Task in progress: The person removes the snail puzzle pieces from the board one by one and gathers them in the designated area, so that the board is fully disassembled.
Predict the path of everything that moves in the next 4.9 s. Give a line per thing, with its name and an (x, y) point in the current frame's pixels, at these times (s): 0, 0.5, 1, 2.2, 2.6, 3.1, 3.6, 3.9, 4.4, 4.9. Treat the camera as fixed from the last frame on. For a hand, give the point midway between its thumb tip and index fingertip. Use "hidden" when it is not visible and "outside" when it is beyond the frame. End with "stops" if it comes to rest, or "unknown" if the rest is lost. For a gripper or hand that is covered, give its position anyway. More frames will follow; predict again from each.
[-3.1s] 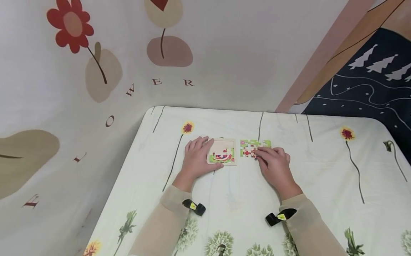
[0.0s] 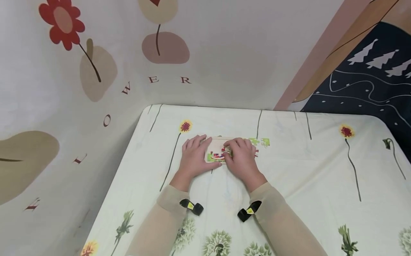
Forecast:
green and white edge puzzle piece: (227, 150) (228, 150) (228, 150) (250, 152) (262, 153) (265, 152) stops
right hand: (219, 149) (220, 148) (221, 150) (242, 156) (256, 155) (259, 154) (260, 155) (261, 155) (262, 154) (253, 155)

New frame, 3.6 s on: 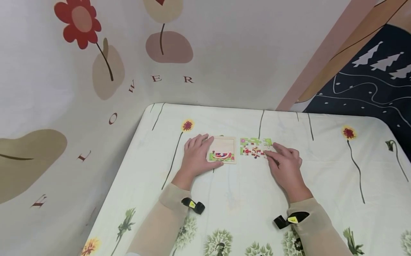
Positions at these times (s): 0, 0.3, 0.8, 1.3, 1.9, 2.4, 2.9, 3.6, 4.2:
right hand: (262, 156) (263, 156) (264, 155) (255, 156) (229, 155) (212, 155) (206, 155) stops

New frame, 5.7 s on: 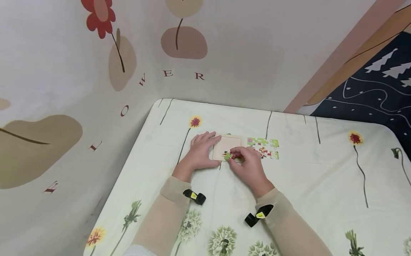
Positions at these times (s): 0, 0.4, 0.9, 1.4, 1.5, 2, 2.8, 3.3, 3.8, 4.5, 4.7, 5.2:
green corner puzzle piece: (228, 156) (239, 158) (250, 161) stops
right hand: (224, 156) (236, 159) (246, 162) (245, 161) (246, 162) (246, 159) (235, 156) (225, 154) (224, 156) stops

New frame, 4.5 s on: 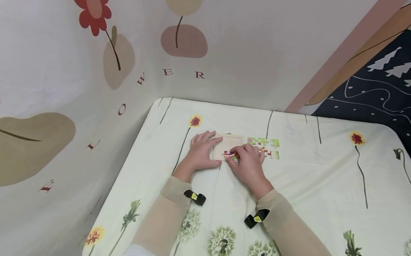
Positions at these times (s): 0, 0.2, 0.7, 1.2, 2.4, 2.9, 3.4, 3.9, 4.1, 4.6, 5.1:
red and purple striped puzzle piece: (228, 154) (228, 154) (228, 154) (227, 155) (239, 155) (248, 158) (259, 161) stops
right hand: (223, 156) (223, 156) (223, 157) (222, 156) (235, 156) (246, 159) (257, 163) (260, 164) (260, 165) (261, 164) (255, 164)

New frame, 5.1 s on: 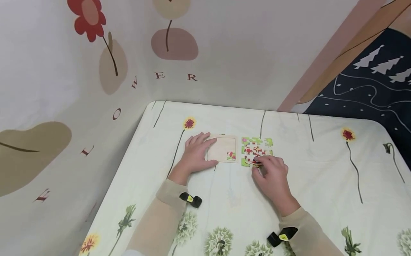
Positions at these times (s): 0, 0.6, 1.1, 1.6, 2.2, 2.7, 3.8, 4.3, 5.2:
green and red corner puzzle piece: (231, 156) (231, 156) (231, 156) (230, 158) (230, 157) (231, 156) (233, 158) (242, 160) hidden
right hand: (250, 164) (233, 163) (224, 161) (222, 157) (221, 157) (221, 157) (224, 158) (233, 161) unknown

